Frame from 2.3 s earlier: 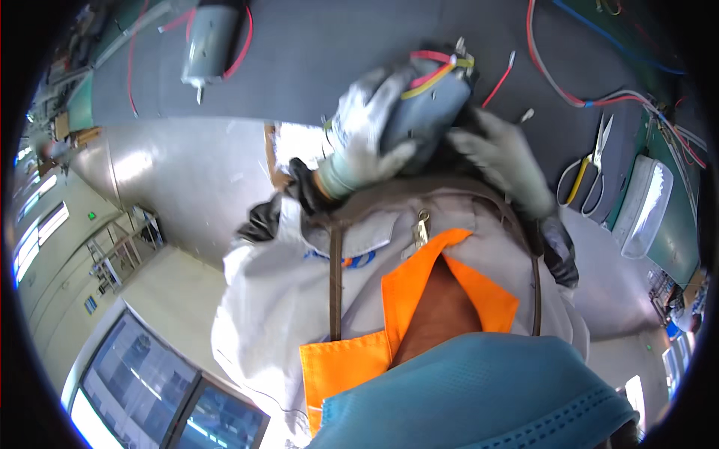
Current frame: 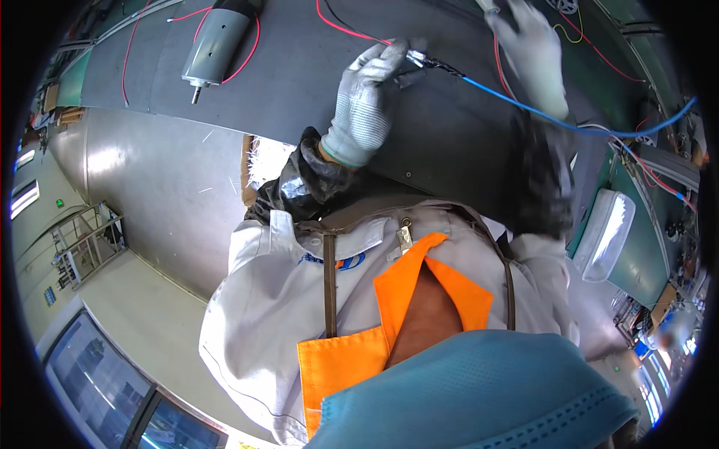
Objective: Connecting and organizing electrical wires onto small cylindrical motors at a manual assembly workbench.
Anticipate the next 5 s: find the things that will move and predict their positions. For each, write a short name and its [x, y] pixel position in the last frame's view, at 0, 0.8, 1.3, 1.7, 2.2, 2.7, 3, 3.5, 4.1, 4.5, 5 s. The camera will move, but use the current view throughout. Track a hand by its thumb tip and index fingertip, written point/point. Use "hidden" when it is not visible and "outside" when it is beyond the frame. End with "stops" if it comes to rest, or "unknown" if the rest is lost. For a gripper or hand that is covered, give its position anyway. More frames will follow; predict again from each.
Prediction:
gray cylindrical motor with wires: hidden hidden outside outside [557, 2] [536, 19] [486, 76] [430, 98] [397, 81] [406, 110] [412, 132]
blue test lead with clip: [550, 118] [581, 189] [587, 195] [675, 243] [596, 135] stops
red and white test probe: hidden outside [597, 135] [627, 151] [598, 145] stops
left hand: [399, 79]/[411, 48] [412, 62]/[430, 60] [428, 61]/[449, 68] [362, 17]/[369, 8] outside outside [369, 81]/[397, 60] [397, 28]/[393, 73] [386, 17]/[365, 24] [390, 49]/[382, 45] [386, 73]/[372, 90]
right hand: [493, 14]/outside [516, 14]/outside [590, 178]/[605, 162] [581, 129]/[574, 116] [558, 3]/outside [541, 46]/[545, 17] [473, 133]/[498, 81] [479, 79]/[478, 52] [469, 231]/[447, 203] [614, 213]/[611, 210] [522, 153]/[503, 125]

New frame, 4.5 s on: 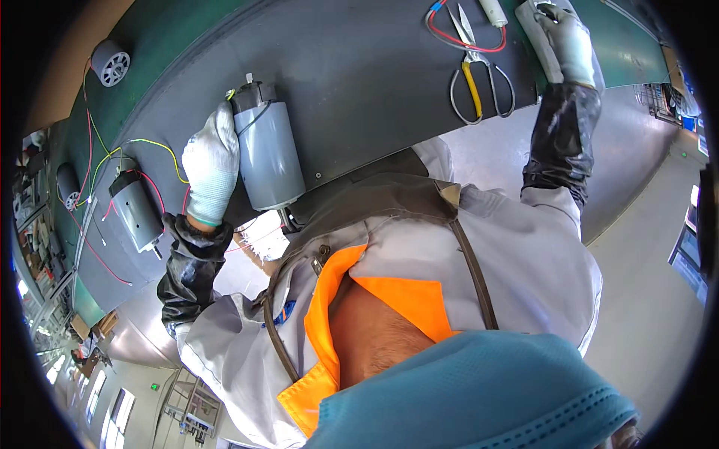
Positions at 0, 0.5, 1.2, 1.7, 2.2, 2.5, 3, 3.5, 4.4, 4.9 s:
gray cylindrical motor with wires: [267, 148] [262, 181] [231, 203] [272, 169] [280, 165] [285, 166] [292, 164] [310, 153] [297, 158] [297, 158]
scissors with yellow handle: [474, 62] [474, 62] [474, 62] [474, 62] [474, 62] [474, 62] [474, 62] [474, 62] [482, 75] [483, 136]
white zip tie: hidden [325, 148] [262, 132] [267, 83] [273, 78] [280, 79] [293, 85] [295, 79] [290, 76] hidden
left hand: [225, 112]/[223, 111] [225, 147]/[239, 157] [221, 159]/[249, 149] [259, 118]/[257, 107] [263, 105]/[263, 97] [269, 100]/[268, 88] [272, 113]/[257, 91] [297, 110]/[286, 96] [292, 105]/[281, 67] [229, 84]/[241, 39]
right hand: [550, 22]/[545, 21] [364, 86]/[337, 76] [275, 125]/[260, 117] [275, 77]/[266, 51] [280, 68]/[272, 44] [278, 72]/[267, 52] [319, 71]/[314, 72] [308, 17]/[285, 33] [474, 107]/[493, 77] [488, 170]/[480, 130]

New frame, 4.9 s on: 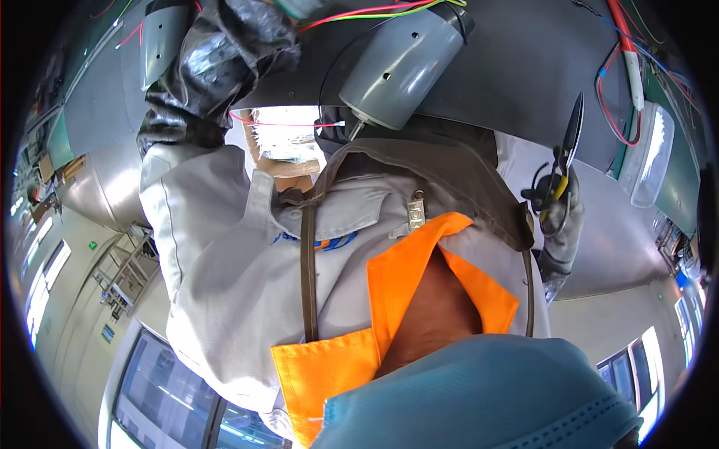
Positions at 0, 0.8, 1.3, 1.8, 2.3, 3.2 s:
gray cylindrical motor with wires: [404, 62] [404, 62] outside hidden hidden hidden
blue test lead with clip: [640, 47] [640, 47] [640, 47] [623, 80] [592, 124] [568, 87]
red and white test probe: [629, 51] [629, 51] [629, 51] [626, 21] [638, 45] [638, 45]
scissors with yellow handle: [563, 163] [539, 45] [543, 38] [548, 29] stops
left hand: outside [166, 156]/[256, 145] outside [278, 64]/[296, 56] outside outside
right hand: [547, 193]/[559, 155] [531, 58]/[542, 36] outside [634, 45]/[631, 33] [460, 56]/[437, 32] [472, 18]/outside

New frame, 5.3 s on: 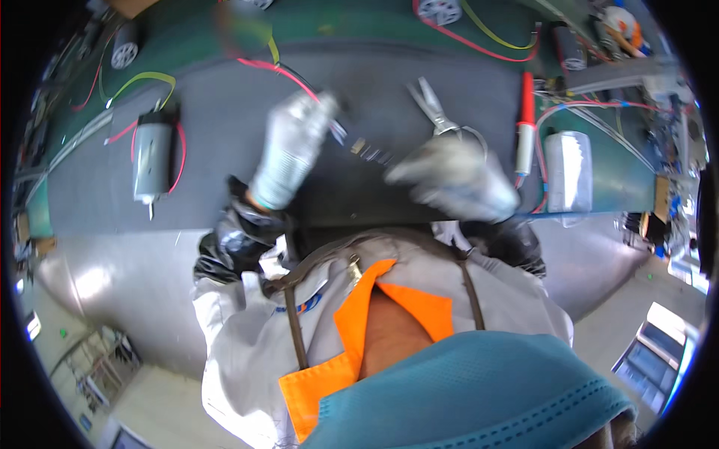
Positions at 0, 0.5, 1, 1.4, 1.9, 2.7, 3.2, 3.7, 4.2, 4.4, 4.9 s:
gray cylindrical motor with wires: [438, 9] [408, 36] [377, 67] [311, 159] [300, 167] [301, 168] [296, 183] [295, 184] [303, 186] [313, 190] [304, 206]
white zip tie: hidden hidden hidden hidden hidden hidden hidden hidden [542, 130] [481, 128] [334, 190]
left hand: [300, 114]/[319, 98] [201, 71]/[207, 56] [347, 35]/[350, 40] [285, 139]/[294, 161] [254, 135]/[258, 154] [272, 106]/[259, 110] [268, 133]/[259, 130] [272, 132]/[259, 128] [281, 130]/[265, 157] [287, 147]/[269, 175] [286, 133]/[287, 169]
right hand: [438, 192]/[423, 166] [450, 21]/outside [385, 88]/[388, 47] [351, 168]/[339, 130] [242, 282]/[239, 272] [579, 159]/[585, 151] [582, 143]/[584, 141] [569, 147]/[573, 144] [555, 124]/[555, 112] [487, 113]/[479, 108] [329, 176]/[313, 170]

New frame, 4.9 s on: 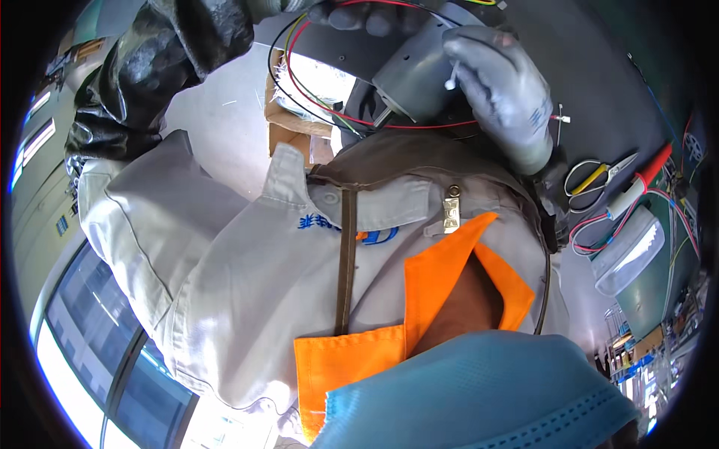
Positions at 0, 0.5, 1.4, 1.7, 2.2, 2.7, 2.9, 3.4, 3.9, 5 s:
gray cylindrical motor with wires: [421, 70] [432, 69] [455, 90] [479, 90] [462, 99] [443, 95] [448, 77] stops
scissors with yellow handle: [601, 177] [601, 177] [601, 177] [601, 177] [601, 177] [601, 177] [601, 177] [582, 203] [547, 107] [607, 159]
white zip tie: [454, 76] [490, 31] [523, 40] [532, 43] [526, 40] [519, 39] [522, 37] hidden hidden hidden
left hand: outside/[422, 17] outside [501, 27]/[509, 11] [499, 33]/[521, 9] [504, 58]/[510, 44] [471, 55]/[503, 48] [474, 53]/[492, 22] outside outside outside
right hand: [465, 59]/[455, 39] [490, 25]/[475, 11] [537, 33]/[533, 14] [566, 48]/[560, 46] [589, 20]/[570, 9] outside [616, 133]/[630, 130] [564, 228]/[592, 214] [536, 133]/[558, 89] [634, 153]/[636, 143]

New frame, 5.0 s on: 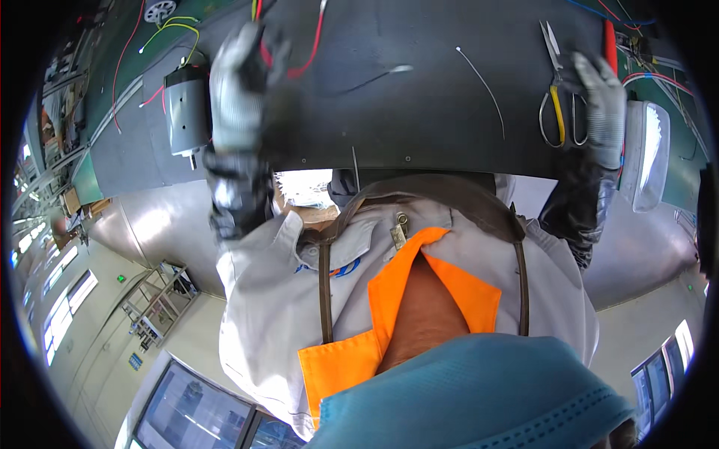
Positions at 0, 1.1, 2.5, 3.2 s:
blue test lead with clip: [607, 16] [578, 175] [567, 130] [586, 148]
red and white test probe: [610, 47] [610, 47] outside [558, 21]
left hand: [240, 29]/[256, 18] [383, 40]/[403, 40] [358, 44]/[386, 31] [378, 49]/[410, 42]
right hand: [580, 61]/[578, 49] [449, 88]/[439, 34] [542, 25]/outside [585, 58]/[583, 30]

